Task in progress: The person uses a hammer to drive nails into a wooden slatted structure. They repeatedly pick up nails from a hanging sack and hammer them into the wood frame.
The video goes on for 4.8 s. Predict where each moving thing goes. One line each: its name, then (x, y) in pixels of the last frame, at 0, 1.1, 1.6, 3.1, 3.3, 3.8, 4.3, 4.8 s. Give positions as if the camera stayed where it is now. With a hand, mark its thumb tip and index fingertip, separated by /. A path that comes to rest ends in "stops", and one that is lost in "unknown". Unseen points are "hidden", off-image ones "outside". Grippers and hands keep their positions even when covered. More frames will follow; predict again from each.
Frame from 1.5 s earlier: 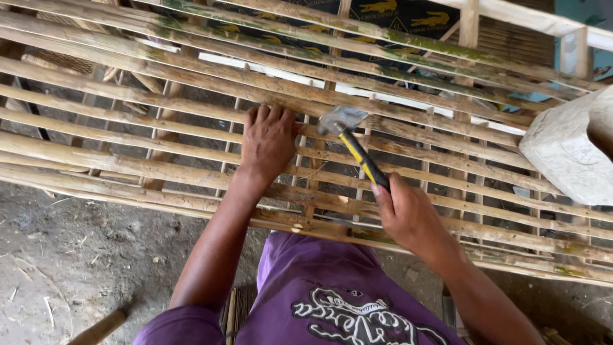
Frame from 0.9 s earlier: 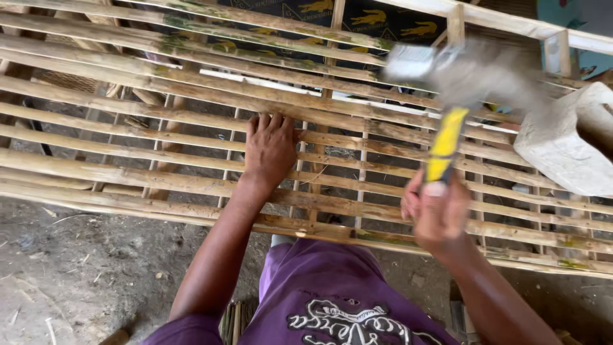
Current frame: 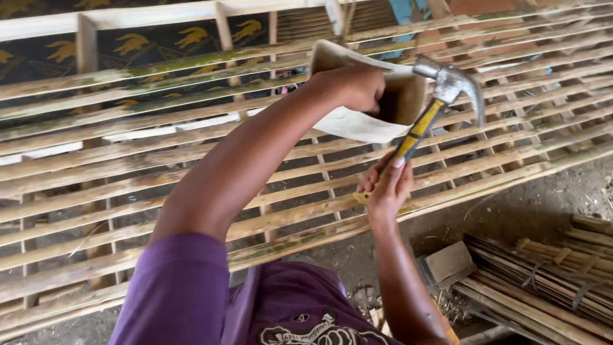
claw hammer with yellow and black handle: (424, 122) (416, 112) (377, 113) (176, 194) (185, 190) (163, 156) (249, 154) (435, 147)
small metal nail: hidden hidden (297, 86) (116, 195) (121, 197) hidden hidden hidden
left hand: (371, 113)/(370, 108) (366, 110)/(360, 103) (288, 97)/(299, 86) (118, 195)/(118, 191) (117, 196)/(115, 188) (115, 193)/(114, 190) (87, 162)/(90, 157) (388, 104)/(385, 107)
right hand: (399, 162)/(383, 167) (394, 150)/(378, 158) (365, 158)/(351, 165) (205, 224)/(220, 226) (220, 229)/(232, 235) (188, 218)/(185, 210) (267, 201)/(270, 208) (414, 183)/(395, 189)

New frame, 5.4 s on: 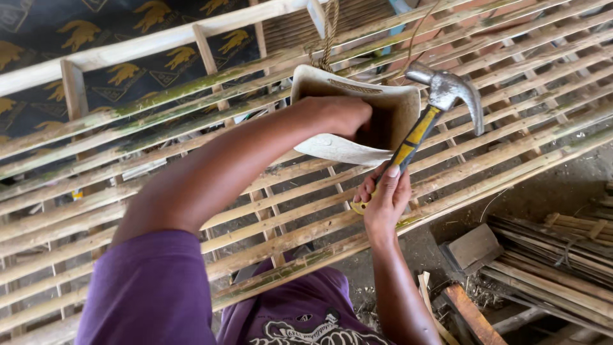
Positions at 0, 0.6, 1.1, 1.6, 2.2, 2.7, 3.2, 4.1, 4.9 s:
claw hammer with yellow and black handle: (420, 129) (271, 149) (93, 248) (15, 256) (17, 242) outside (25, 224) (446, 160) (419, 154)
left hand: (351, 133)/(360, 130) (187, 131)/(188, 128) outside outside outside outside outside (390, 138)/(397, 138) (358, 126)/(360, 124)
right hand: (395, 168)/(380, 174) (282, 197)/(280, 210) (136, 271)/(163, 276) (57, 269)/(96, 267) (68, 263)/(100, 263) (30, 275)/(72, 273) (92, 245)/(123, 243) (419, 189)/(400, 195) (393, 190)/(376, 191)

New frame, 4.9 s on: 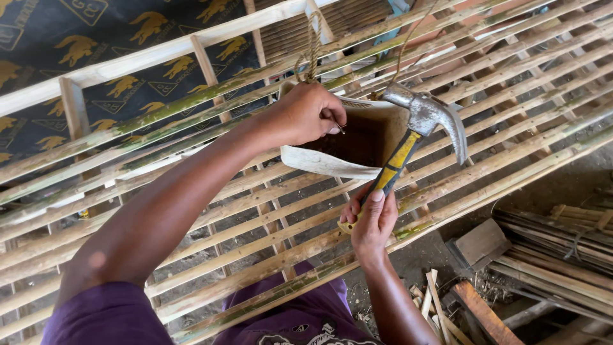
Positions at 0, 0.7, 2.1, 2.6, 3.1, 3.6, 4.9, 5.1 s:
claw hammer with yellow and black handle: (402, 153) (389, 148) (190, 211) (194, 212) (205, 233) (200, 229) (270, 226) (195, 193)
small metal nail: (341, 128) (334, 105) (205, 256) (176, 237) (148, 220) (147, 221) hidden hidden
left hand: (337, 131)/(340, 129) (336, 109)/(349, 100) (175, 273)/(184, 256) (207, 268)/(209, 260) (141, 215)/(145, 210) (145, 216)/(149, 218) (141, 226)/(143, 206) (130, 224)/(134, 202)
right hand: (379, 194)/(364, 196) (369, 187)/(354, 190) (203, 261)/(207, 257) (212, 257)/(216, 257) (228, 272)/(244, 281) (221, 275)/(230, 278) (221, 279)/(215, 274) (217, 242)/(226, 252)

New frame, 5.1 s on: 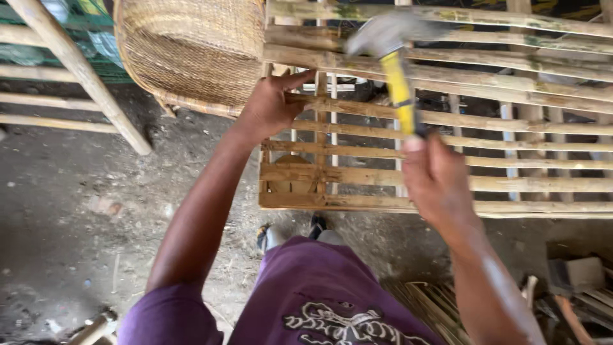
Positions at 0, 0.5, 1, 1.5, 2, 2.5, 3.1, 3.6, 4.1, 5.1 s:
claw hammer with yellow and black handle: (399, 88) (378, 117) (395, 113) outside outside outside outside (370, 156) (251, 178) (227, 163)
small metal nail: hidden hidden hidden hidden hidden hidden hidden (284, 139) (190, 149) (197, 152)
left hand: (304, 104)/(314, 85) (284, 98)/(292, 99) (294, 87)/(302, 85) (553, 135)/(560, 139) outside outside/(611, 124) outside (271, 140)/(273, 132) (186, 154)/(184, 149) (195, 151)/(191, 148)
right hand: (401, 143)/(396, 158) (387, 160)/(390, 175) (402, 153)/(394, 168) (590, 212)/(546, 211) outside outside outside (379, 212)/(368, 204) (282, 211)/(296, 208) (250, 202)/(260, 207)

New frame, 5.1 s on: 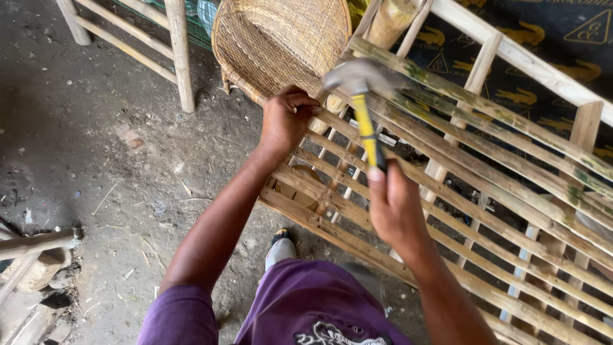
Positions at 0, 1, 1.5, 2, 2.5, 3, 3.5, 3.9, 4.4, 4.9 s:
claw hammer with yellow and black handle: (367, 127) (382, 129) (353, 106) (457, 119) outside outside outside outside (457, 222) (490, 231)
small metal nail: hidden hidden hidden hidden hidden hidden hidden hidden (433, 174) (417, 178)
left hand: (315, 107)/(315, 103) (361, 175)/(356, 140) (372, 167)/(366, 118) (393, 174)/(391, 132) (548, 279)/(544, 272) outside outside outside (426, 171)/(439, 170) (417, 179)/(420, 173)
right hand: (373, 167)/(367, 178) (386, 164)/(381, 173) (375, 147)/(378, 159) (455, 195)/(442, 202) outside/(544, 344) outside outside outside (458, 273)/(459, 287) (483, 286)/(468, 292)

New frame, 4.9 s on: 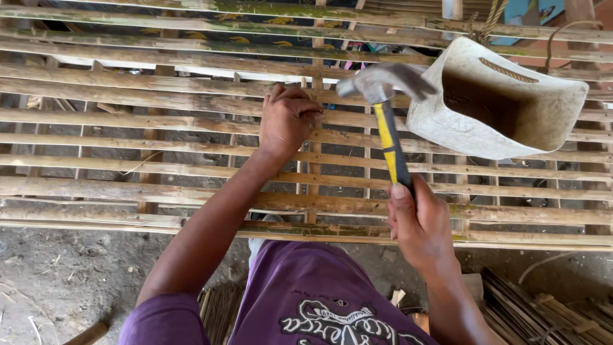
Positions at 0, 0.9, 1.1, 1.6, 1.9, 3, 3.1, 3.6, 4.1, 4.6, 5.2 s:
claw hammer with yellow and black handle: (388, 137) (374, 137) (390, 126) (400, 132) (397, 129) (385, 129) (414, 121) (492, 138) (517, 154) (589, 161) (572, 119)
left hand: (319, 116)/(319, 109) (290, 121)/(292, 94) (302, 118)/(290, 86) (314, 124)/(297, 90) (314, 116)/(300, 79) (310, 121)/(295, 89) (310, 120)/(298, 88) (311, 122)/(298, 90) (380, 52)/(388, 47) (482, 106)/(480, 109) (509, 107)/(501, 115)
right hand: (396, 186)/(389, 198) (391, 177)/(389, 193) (403, 167)/(397, 182) (413, 165)/(405, 182) (409, 166)/(402, 180) (401, 178)/(403, 187) (417, 172)/(412, 179) (429, 156)/(410, 162) (504, 201)/(479, 210) (565, 198)/(533, 203) (552, 166)/(515, 174)

